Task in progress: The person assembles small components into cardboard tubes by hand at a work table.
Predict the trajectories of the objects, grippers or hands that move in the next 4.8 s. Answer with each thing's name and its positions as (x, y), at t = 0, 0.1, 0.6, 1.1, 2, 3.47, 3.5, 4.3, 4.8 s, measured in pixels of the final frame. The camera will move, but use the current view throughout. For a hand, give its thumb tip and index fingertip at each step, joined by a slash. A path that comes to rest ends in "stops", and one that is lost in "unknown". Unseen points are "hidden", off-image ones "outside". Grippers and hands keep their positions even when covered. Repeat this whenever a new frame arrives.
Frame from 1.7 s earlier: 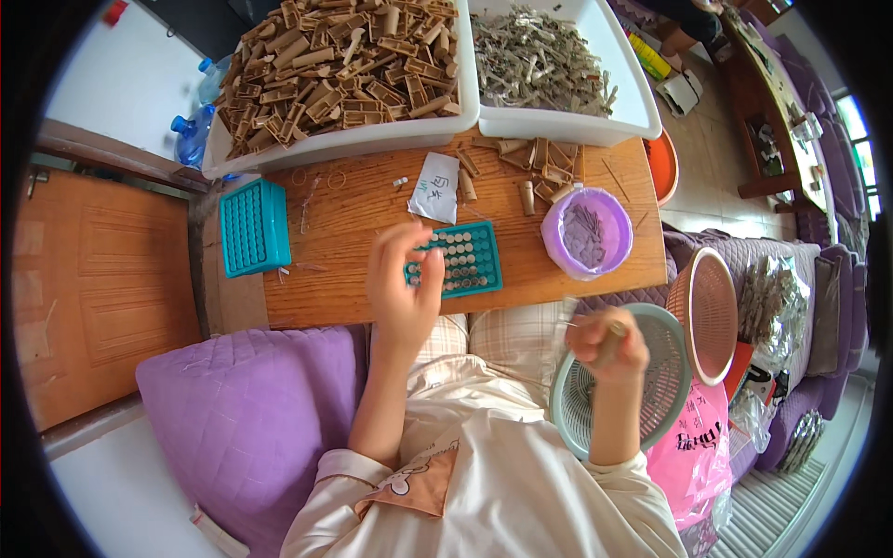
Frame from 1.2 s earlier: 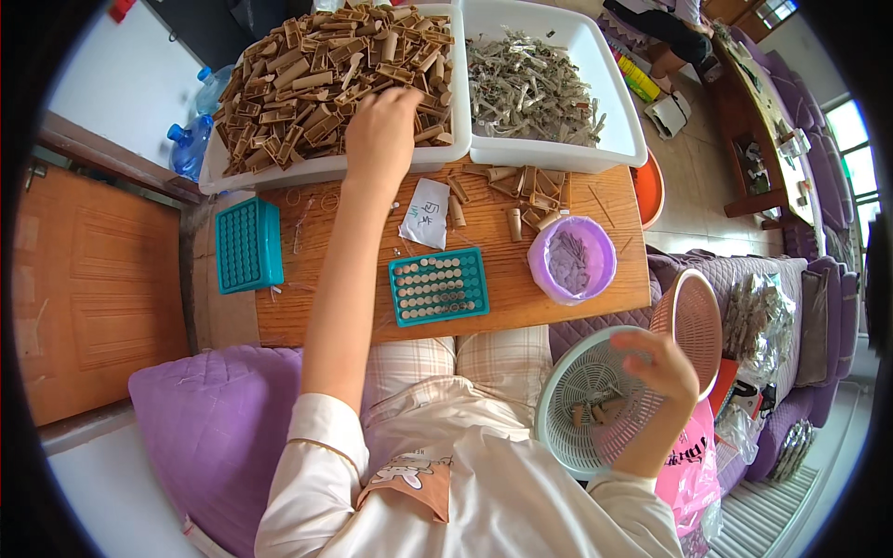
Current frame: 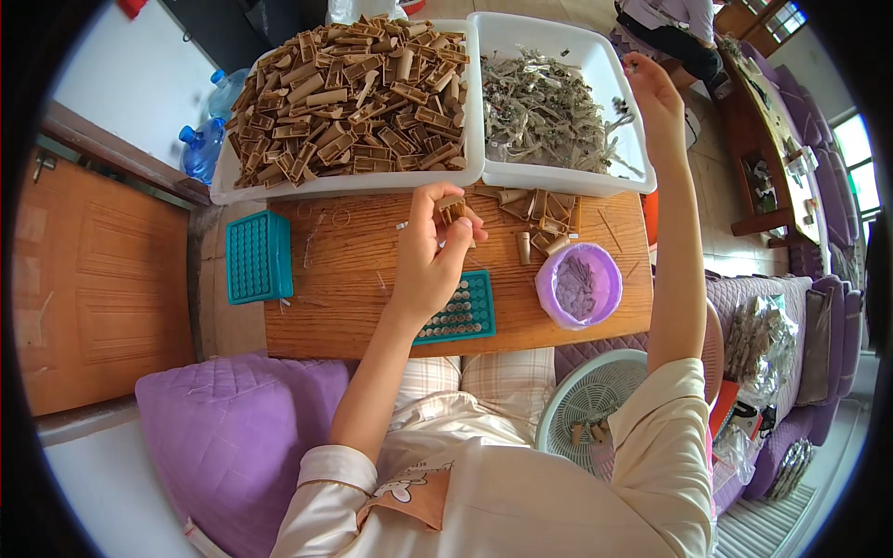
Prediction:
brown half-tube shell: (449, 213) (437, 219) (426, 252) (421, 276) (430, 393) (430, 352) (426, 349) (453, 373) (432, 349)
grey wired light component: (619, 114) (607, 101) (610, 107) (631, 111) (486, 358) (484, 351) (483, 351) (460, 379) (449, 371)
left hand: (464, 222)/(461, 194) (454, 229)/(452, 201) (439, 260)/(435, 238) (432, 285)/(435, 263) (477, 376)/(451, 352) (458, 366)/(451, 329) (444, 359)/(443, 321) (463, 405)/(450, 349) (418, 356)/(417, 313)
right hand: (640, 69)/(632, 55) (640, 74)/(629, 55) (617, 117)/(620, 88) (644, 123)/(637, 100) (483, 369)/(505, 351) (481, 362)/(497, 347) (481, 362)/(498, 347) (476, 388)/(477, 381) (471, 365)/(466, 330)

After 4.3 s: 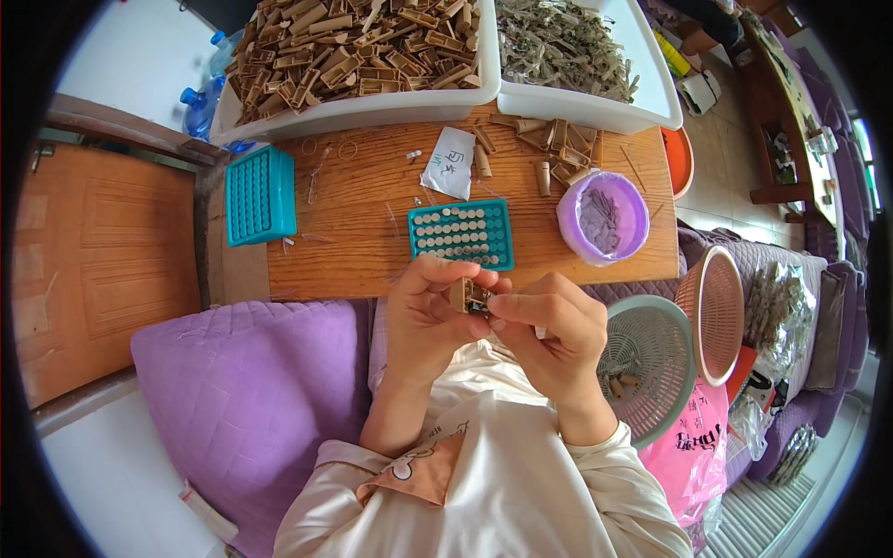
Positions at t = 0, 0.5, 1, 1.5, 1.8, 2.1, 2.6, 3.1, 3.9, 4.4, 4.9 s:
brown half-tube shell: (470, 296) (446, 269) (445, 261) (437, 259) (440, 259) (446, 262) (433, 261) (425, 267) (444, 299) (443, 299) (455, 291)
grey wired light component: (479, 303) (465, 297) (449, 266) hidden hidden hidden hidden hidden hidden hidden hidden
left hand: (482, 334)/(468, 267) (430, 275)/(430, 230) (439, 271)/(431, 229) (414, 262)/(419, 221) (417, 260)/(422, 222) (439, 268)/(434, 230) (431, 261)/(433, 233) (420, 263)/(426, 235) (445, 288)/(457, 271) (441, 296)/(454, 275) (456, 292)/(464, 267)
right hand: (497, 317)/(498, 304) (490, 293)/(486, 248) (500, 285)/(494, 256) (472, 288)/(473, 253) (473, 284)/(472, 240) (475, 279)/(471, 223) (506, 239)/(498, 217) (499, 260)/(502, 244) (474, 283)/(468, 271) (491, 214)/(488, 205) (472, 290)/(473, 279)

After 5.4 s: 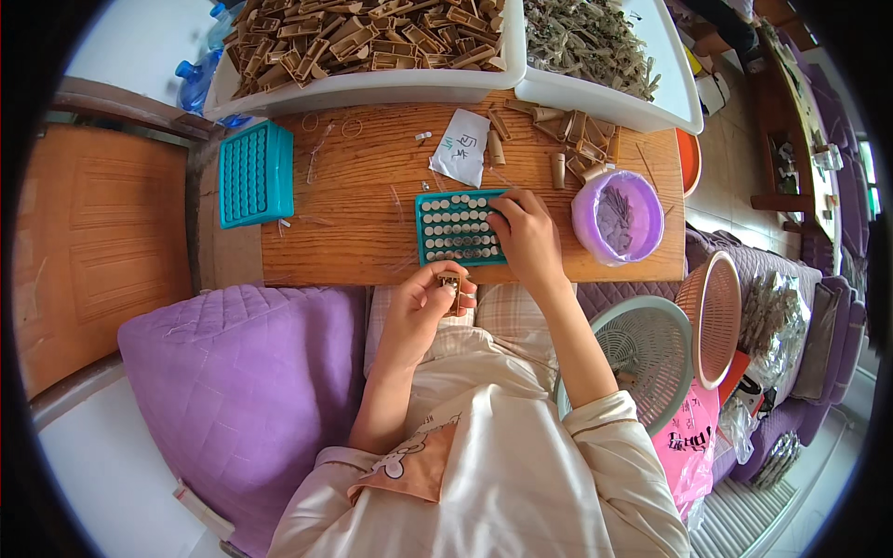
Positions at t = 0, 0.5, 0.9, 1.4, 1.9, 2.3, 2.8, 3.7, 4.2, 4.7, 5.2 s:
brown half-tube shell: (448, 289) (469, 297) (479, 304) (467, 311) (437, 283) (433, 272) (441, 286) (455, 290) (445, 280) (445, 279) (470, 275)
brown half-tube shell: (500, 124) (500, 124) (500, 124) (500, 124) (525, 117) (492, 257) (468, 285) (465, 289) (458, 277) (458, 276) (478, 273)
grey wired light component: hidden hidden hidden hidden hidden (405, 241) (425, 246) (471, 244) (487, 253) (489, 251) (489, 246)
left hand: (448, 287)/(462, 274) (468, 291)/(476, 267) (487, 317)/(488, 291) (471, 313)/(484, 292) (420, 271)/(440, 250) (428, 282)/(422, 240) (461, 308)/(442, 256) (460, 307)/(464, 264) (432, 283)/(454, 255) (436, 275)/(460, 256) (442, 271)/(460, 241)
right hand: (496, 217)/(499, 206) (480, 286)/(489, 280) (498, 317)/(499, 294) (484, 241)/(460, 206) (516, 144)/(519, 130) (496, 276)/(503, 253) (468, 300)/(475, 272) (472, 320)/(472, 285) (597, 210)/(599, 198) (626, 207)/(627, 198) (638, 204)/(634, 193)

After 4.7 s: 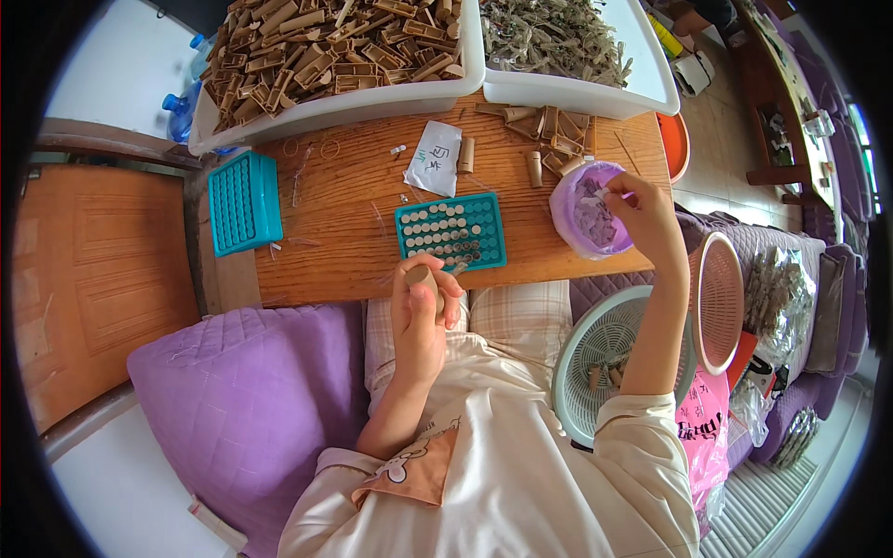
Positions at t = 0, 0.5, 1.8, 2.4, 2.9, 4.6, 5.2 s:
brown half-tube shell: (423, 289) (449, 283) (475, 295) (535, 326) hidden hidden hidden
brown half-tube shell: (428, 286) (451, 281) (477, 296) (536, 328) hidden hidden hidden
left hand: (411, 286)/(438, 265) (421, 281)/(437, 250) (451, 270)/(485, 272) (530, 300)/(555, 289) (371, 95)/(364, 79) (410, 262)/(408, 246) (406, 258)/(406, 243)
right hand: (609, 199)/(610, 190) (620, 195)/(615, 184) (494, 271)/(494, 269) (557, 318)/(550, 294) (655, 340)/(655, 325) unknown

